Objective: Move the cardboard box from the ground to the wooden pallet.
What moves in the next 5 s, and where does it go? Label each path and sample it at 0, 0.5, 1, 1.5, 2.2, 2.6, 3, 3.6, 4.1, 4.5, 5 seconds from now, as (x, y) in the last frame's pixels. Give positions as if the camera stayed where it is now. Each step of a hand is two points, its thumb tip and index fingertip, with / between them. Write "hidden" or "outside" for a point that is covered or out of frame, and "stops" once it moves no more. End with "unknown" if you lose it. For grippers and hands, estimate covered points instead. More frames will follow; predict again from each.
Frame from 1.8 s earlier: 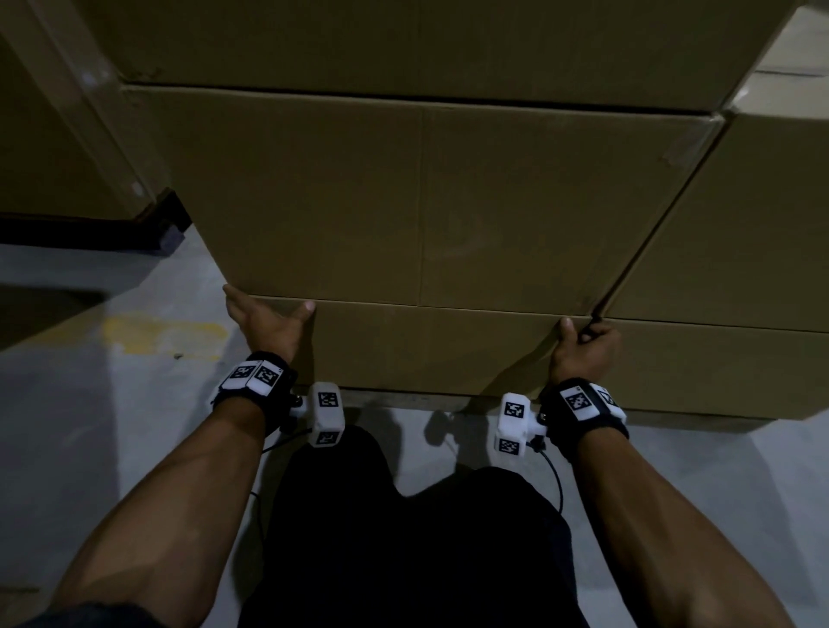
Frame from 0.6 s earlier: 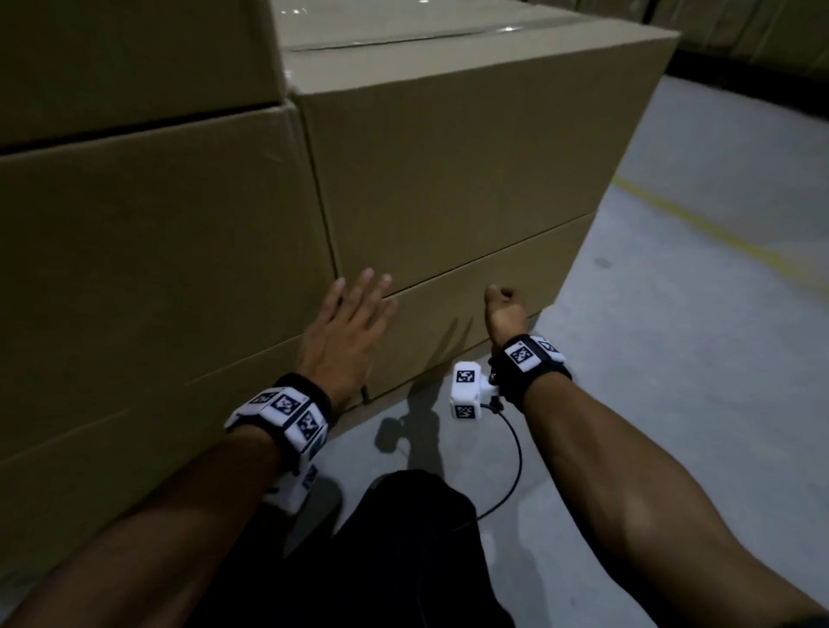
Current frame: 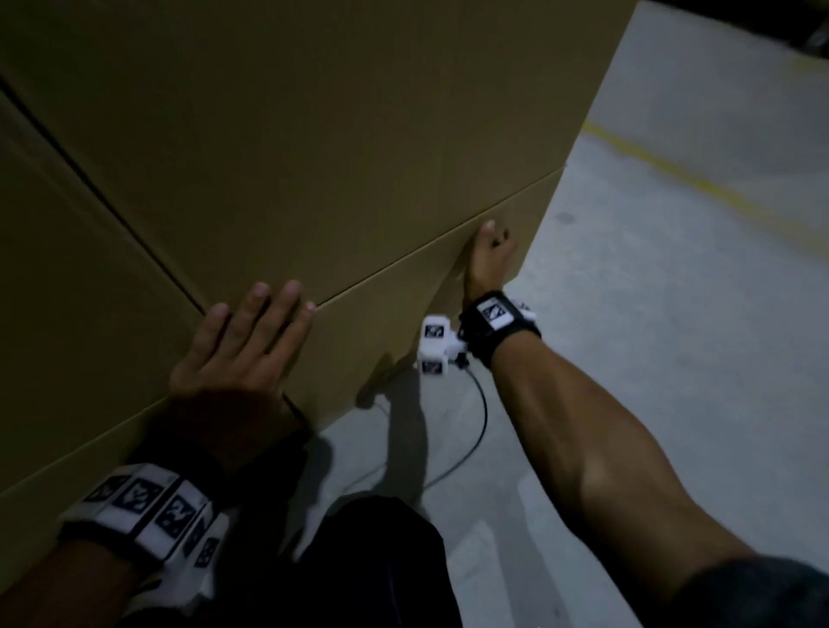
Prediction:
left hand: (282, 352)/(298, 298) (294, 340)/(299, 298) (290, 342)/(296, 300) (269, 371)/(300, 315) (151, 520)/(162, 436) unknown
right hand: (488, 223)/(504, 229) (569, 143)/(561, 151) (570, 146)/(565, 152) (465, 216)/(489, 232) (307, 403)/(343, 348) unknown

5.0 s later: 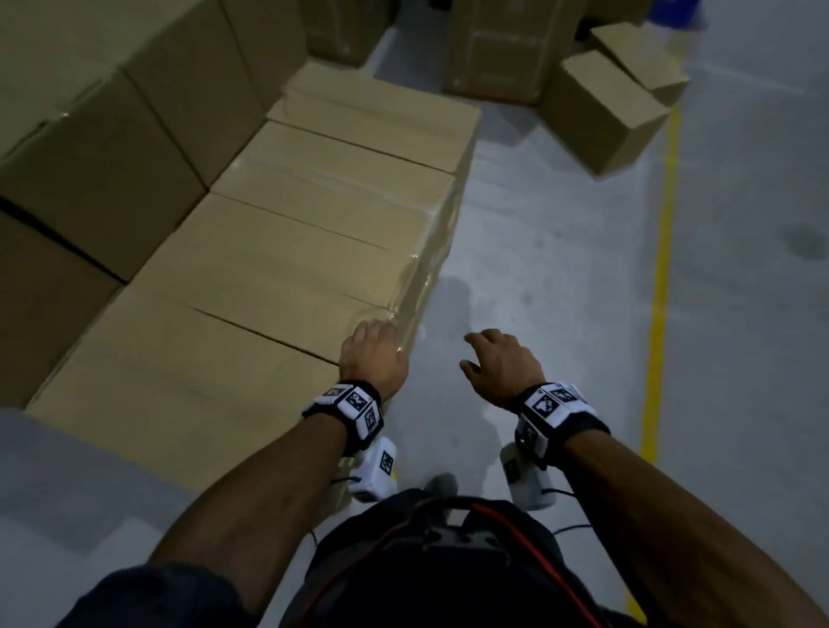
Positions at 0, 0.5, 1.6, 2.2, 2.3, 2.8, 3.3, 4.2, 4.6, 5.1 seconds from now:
left hand: (399, 354)/(390, 330) (330, 413)/(299, 406) (327, 497)/(264, 493) (325, 497)/(265, 492) (324, 495)/(264, 492) (322, 494)/(264, 491) (327, 476)/(269, 480) (365, 377)/(344, 357) (380, 367)/(352, 355) (395, 310)/(364, 300)
right hand: (464, 361)/(471, 338) (396, 339)/(378, 322) (365, 394)/(324, 368) (367, 389)/(330, 368) (367, 389)/(330, 367) (362, 389)/(324, 368) (374, 372)/(332, 364) (428, 265)/(397, 246) (419, 268)/(393, 242) (417, 269)/(396, 244)

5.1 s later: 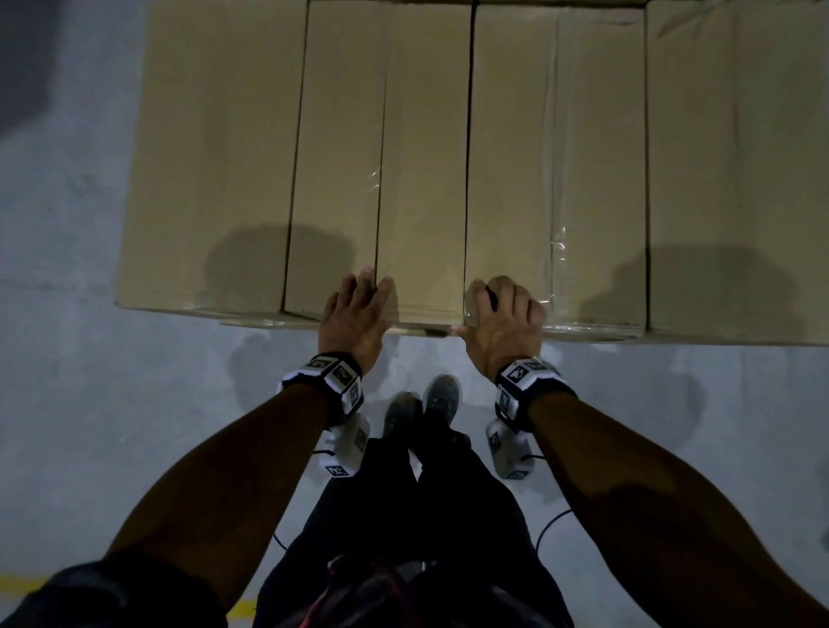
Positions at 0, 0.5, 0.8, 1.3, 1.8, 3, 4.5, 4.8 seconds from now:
left hand: (384, 319)/(383, 276) (382, 319)/(383, 274) (422, 325)/(434, 274) (453, 317)/(475, 277) (456, 324)/(469, 281) (676, 333)/(660, 273) outside outside
right hand: (454, 328)/(483, 287) (456, 325)/(483, 284) (533, 345)/(546, 304) (643, 358)/(661, 291) (620, 337)/(649, 277) (794, 363)/(807, 324) outside outside

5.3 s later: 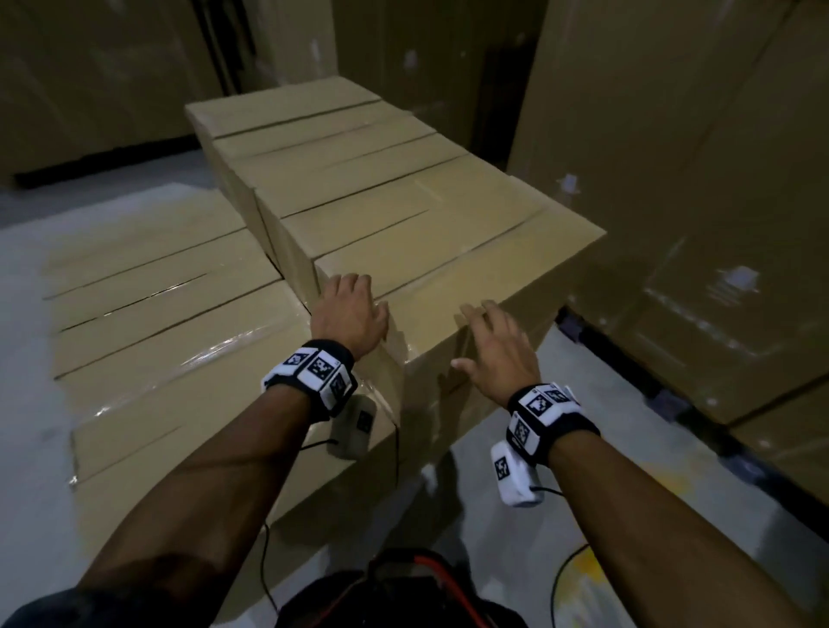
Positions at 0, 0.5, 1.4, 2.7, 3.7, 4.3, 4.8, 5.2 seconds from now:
left hand: (381, 301)/(364, 282) (394, 257)/(370, 251) (401, 239)/(373, 228) (404, 265)/(385, 247) (337, 264)/(320, 277) (335, 234)/(320, 251) unknown
right hand: (456, 360)/(466, 305) (456, 339)/(455, 271) (455, 341)/(450, 279) (455, 340)/(450, 279) (454, 239)/(456, 227) (497, 178)/(511, 171) (489, 179)/(505, 180) (484, 180)/(503, 181)

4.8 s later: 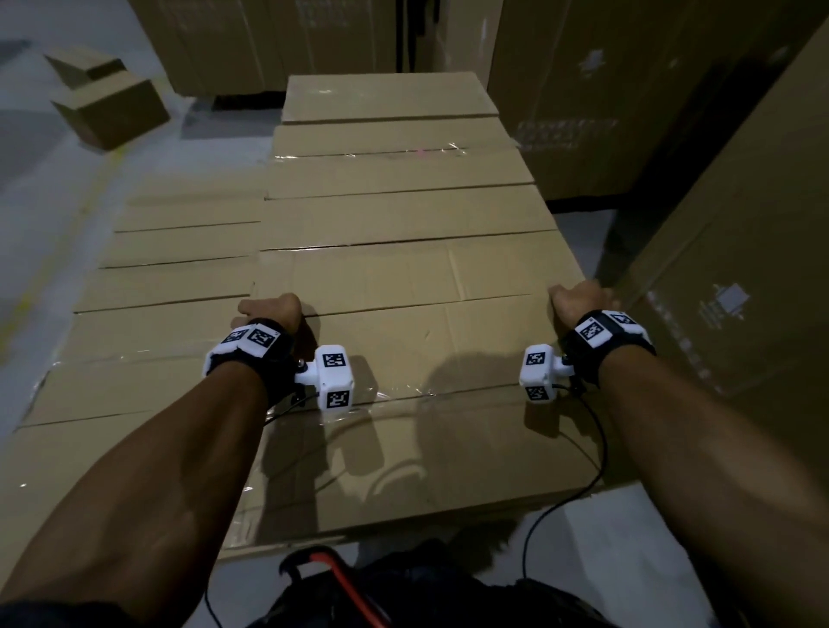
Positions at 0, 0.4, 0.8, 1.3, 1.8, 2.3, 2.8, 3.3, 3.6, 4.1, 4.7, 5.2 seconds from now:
right hand: (557, 285)/(589, 290) (553, 281)/(589, 289) (552, 281)/(593, 282) (506, 289)/(536, 267) (487, 290)/(508, 268) (453, 306)/(465, 286) (263, 347)/(270, 315) outside outside outside outside outside

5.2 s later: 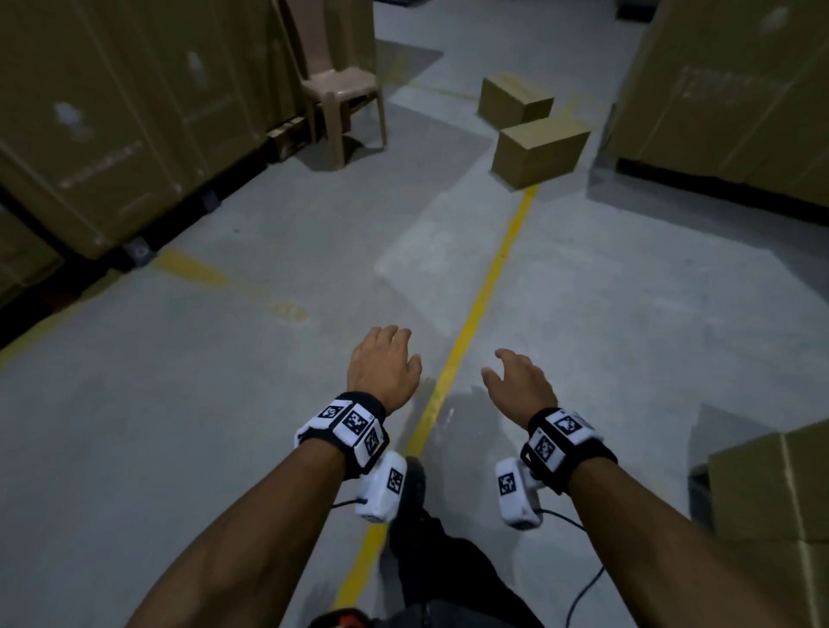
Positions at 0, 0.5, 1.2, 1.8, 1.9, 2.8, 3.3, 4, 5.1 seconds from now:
small brown cardboard box: (540, 151) (540, 151) (540, 151) (540, 151) (540, 151) (540, 151) (540, 151) (550, 149) (569, 174)
left hand: (414, 356)/(404, 334) (414, 174)/(408, 167) (466, 76)/(465, 74) (506, 43)/(504, 46) (513, 42)/(512, 45) (553, 56)/(552, 59) (544, 109)/(541, 111) (548, 126)/(549, 124) (558, 149)/(567, 146)
right hand: (486, 369)/(498, 353) (468, 176)/(479, 173) (498, 95)/(509, 100) (535, 57)/(544, 63) (540, 54)/(549, 61) (570, 72)/(576, 83) (548, 126)/(556, 137) (547, 142)/(561, 154) (564, 160)/(580, 171)

